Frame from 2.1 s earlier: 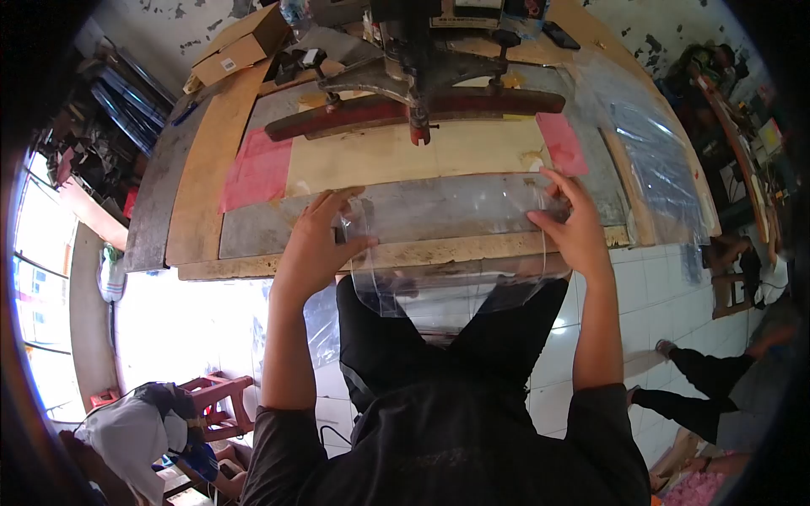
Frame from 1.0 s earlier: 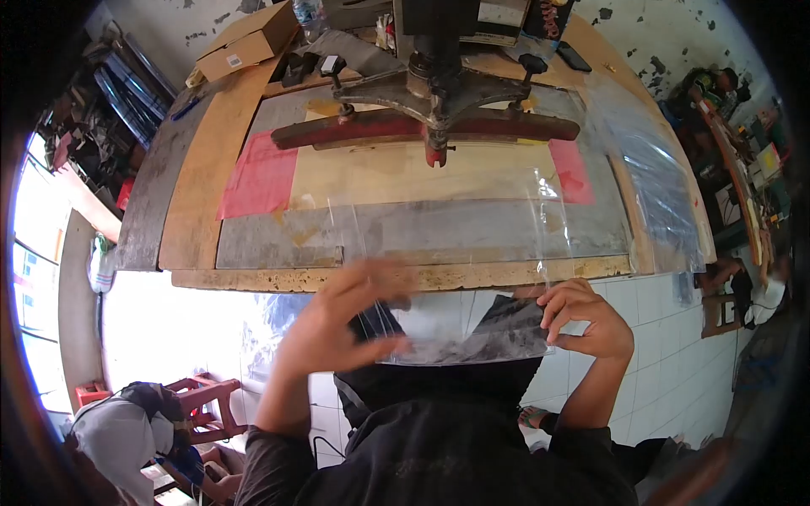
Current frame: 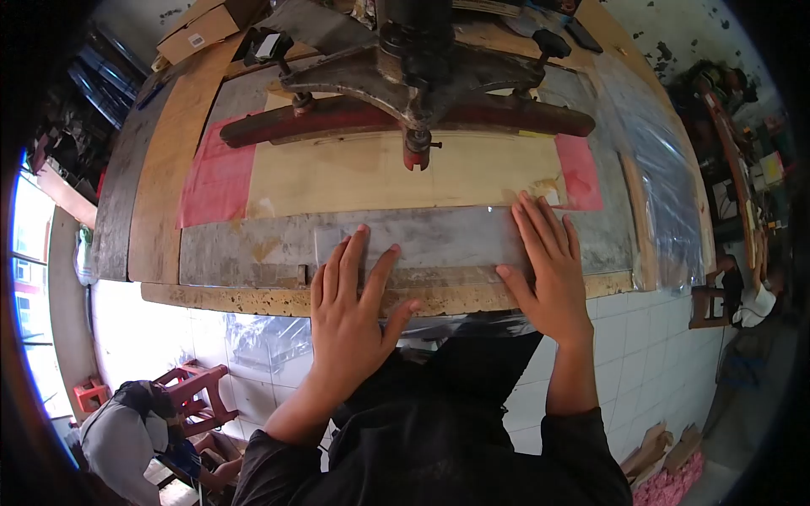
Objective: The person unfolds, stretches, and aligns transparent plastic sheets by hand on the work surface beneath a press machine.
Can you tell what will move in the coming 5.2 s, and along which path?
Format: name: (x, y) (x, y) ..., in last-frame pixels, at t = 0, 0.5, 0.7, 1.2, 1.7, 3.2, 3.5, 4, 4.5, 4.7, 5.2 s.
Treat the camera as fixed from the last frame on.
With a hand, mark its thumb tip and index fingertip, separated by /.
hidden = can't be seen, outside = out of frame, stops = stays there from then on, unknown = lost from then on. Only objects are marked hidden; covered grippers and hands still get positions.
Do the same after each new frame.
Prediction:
transparent plastic sheet: (430, 272) (443, 279) (447, 278) (448, 284) (453, 280) (429, 281) (431, 281) (433, 292) (433, 278) (436, 281) (431, 294)
left hand: (410, 303)/(391, 252) (386, 272)/(370, 230) (380, 285)/(359, 244) (366, 270)/(345, 251) (344, 242)/(332, 232) (330, 252)/(320, 218) (330, 250)/(321, 217) (332, 246)/(330, 222) (425, 312)/(406, 251) (402, 310)/(383, 255) (356, 289)/(353, 251)
right hand: (499, 266)/(517, 206) (516, 252)/(529, 206) (524, 256)/(534, 223) (532, 244)/(531, 228) (549, 241)/(555, 215) (562, 225)/(561, 208) (563, 226)/(562, 209) (542, 224)/(545, 218) (479, 290)/(495, 238) (490, 287)/(505, 238) (519, 278)/(524, 238)

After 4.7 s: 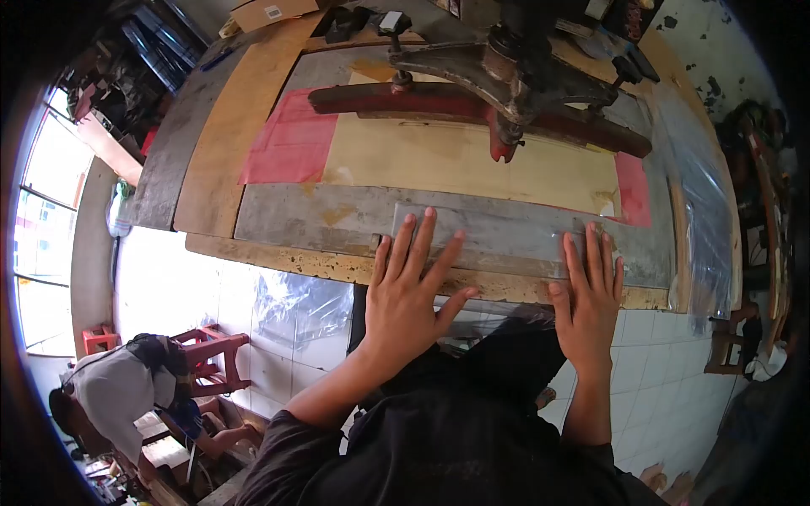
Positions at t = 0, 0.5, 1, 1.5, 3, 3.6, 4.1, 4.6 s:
transparent plastic sheet: (504, 268) (497, 280) (498, 287) (266, 324) hidden hidden hidden hidden
left hand: (467, 291)/(460, 235) (428, 264)/(433, 227) (425, 251)/(411, 219) (175, 340)/(170, 333) (444, 275)/(446, 262) (443, 269)/(443, 269) (449, 269)/(451, 275) (451, 267)/(449, 278)
right hand: (550, 281)/(568, 238) (575, 277)/(584, 241) (585, 279)/(602, 248) (612, 280)/(616, 242) (643, 255)/(652, 235) (698, 232)/(706, 221) (702, 231)/(708, 229) (748, 235)/(748, 235)

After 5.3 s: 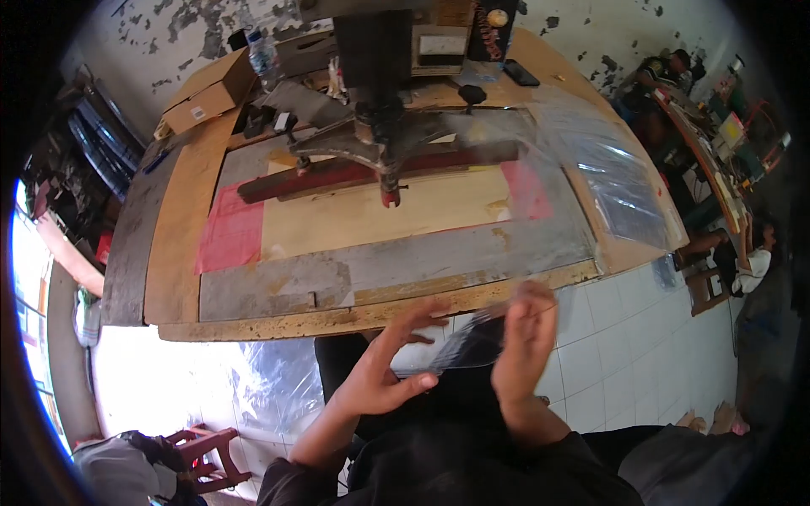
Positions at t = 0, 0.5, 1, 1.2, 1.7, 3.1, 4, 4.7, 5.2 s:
transparent plastic sheet: (487, 285) (428, 300) (431, 317) (431, 318) (464, 327) (469, 318) (450, 295) (450, 294) (457, 317)
left hand: (437, 375)/(429, 303) (383, 321)/(385, 311) (390, 327)/(385, 294) (385, 327)/(376, 290) (399, 355)/(387, 299) (399, 346)/(390, 319) (485, 424)/(495, 411) (471, 368)/(473, 355) (297, 344)/(295, 342)
right hand: (515, 309)/(518, 293) (441, 331)/(458, 289) (435, 318)/(455, 268) (436, 317)/(454, 267) (513, 322)/(510, 303) (539, 248)/(530, 233) (517, 215)/(514, 208) (521, 214)/(516, 210) (526, 230)/(515, 224)

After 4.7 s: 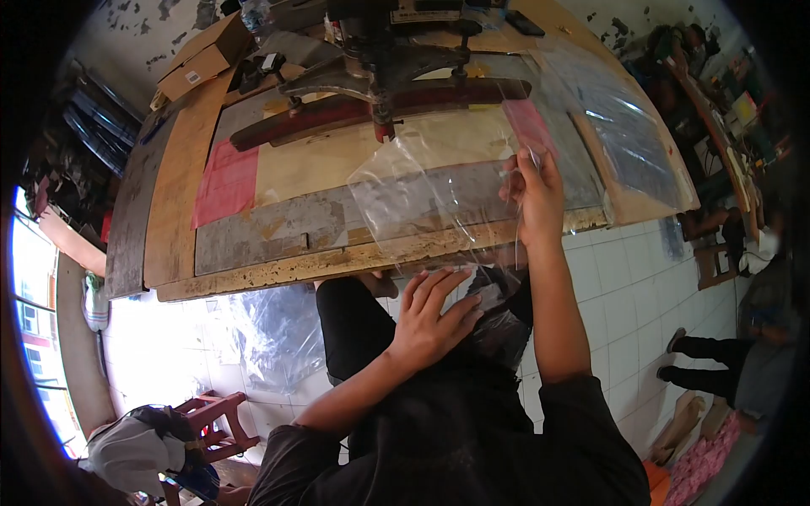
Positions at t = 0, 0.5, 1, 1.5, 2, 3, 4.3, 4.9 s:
transparent plastic sheet: (449, 234) (457, 257) (522, 281) (557, 296) (568, 336) (443, 329) (469, 358) (487, 322)
left hand: (472, 315)/(474, 299) (283, 283)/(282, 282) (275, 299)/(239, 276) (448, 306)/(459, 270) (451, 370)/(480, 324) (341, 308)/(373, 359) (293, 322)/(279, 349) (296, 263)/(297, 319)
right hand: (524, 150)/(518, 146) (529, 165)/(518, 160) (598, 213)/(586, 194) (663, 190)/(644, 172) (738, 172)/(705, 144) (587, 294)/(591, 207) (618, 339)/(606, 336) (647, 290)/(645, 276)

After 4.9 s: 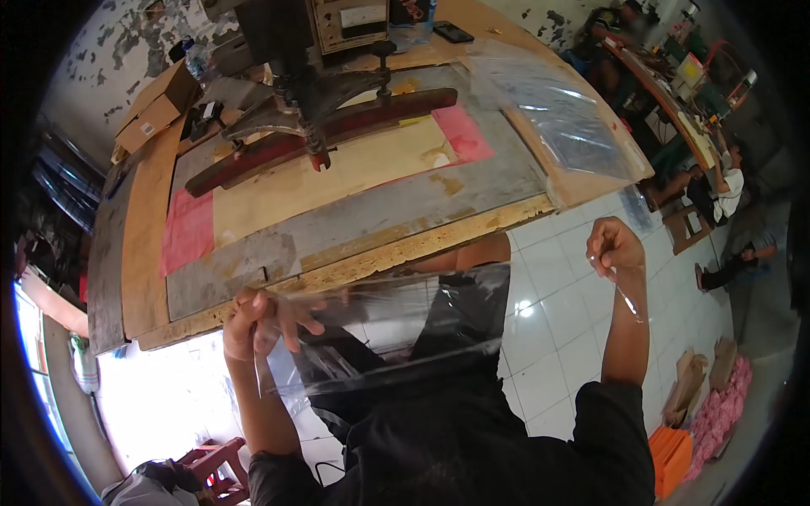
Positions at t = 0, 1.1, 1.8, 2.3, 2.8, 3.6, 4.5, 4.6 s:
transparent plastic sheet: (437, 323) (375, 336) (407, 325) (415, 334) (415, 331) (421, 307) (370, 266) (369, 265)
left hand: (252, 293)/(262, 345) (348, 299)/(366, 323) (399, 302)/(413, 305) (413, 301)/(420, 294) (418, 297)/(419, 283) (337, 297)/(317, 287) (266, 229)/(254, 206) (268, 230)/(253, 204)
right hand: (605, 263)/(600, 250) (449, 296)/(440, 281) (445, 323)/(450, 252) (424, 312)/(418, 272) (427, 298)/(421, 267) (479, 231)/(481, 224) (436, 164)/(433, 161) (435, 164)/(432, 159)

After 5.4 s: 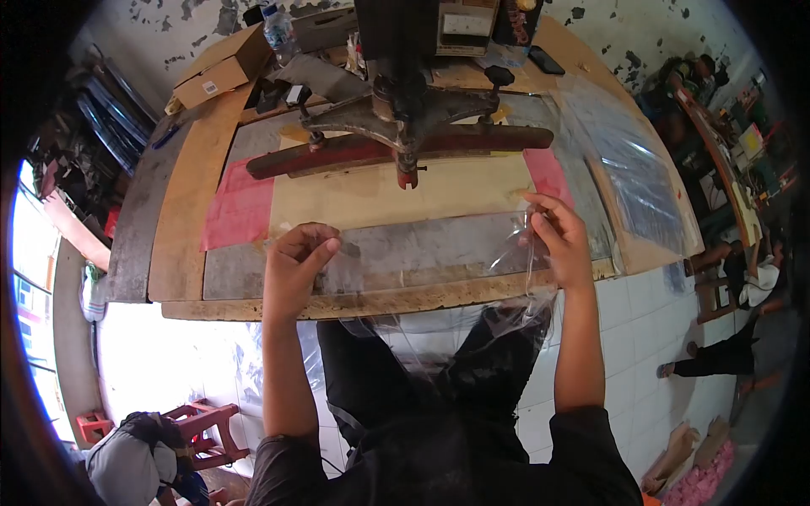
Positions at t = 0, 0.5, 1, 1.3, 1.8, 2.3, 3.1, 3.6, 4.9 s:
transparent plastic sheet: (440, 297) (442, 316) (445, 318) (447, 317) (446, 309) (419, 294) (410, 301) (422, 293) (426, 268)
left hand: (334, 245)/(330, 229) (421, 263)/(411, 223) (415, 250)/(422, 233) (410, 245)/(419, 244) (383, 221)/(394, 224) (307, 190)/(321, 194) (288, 219)/(303, 222) (290, 225)/(303, 229) (332, 200)/(325, 194)
right hand: (533, 215)/(524, 198) (452, 308)/(460, 255) (472, 274)/(460, 262) (475, 277)/(462, 265) (475, 282)/(461, 245) (516, 277)/(515, 268) (515, 251)/(527, 248) (518, 241)/(524, 237) (496, 179)/(497, 170)

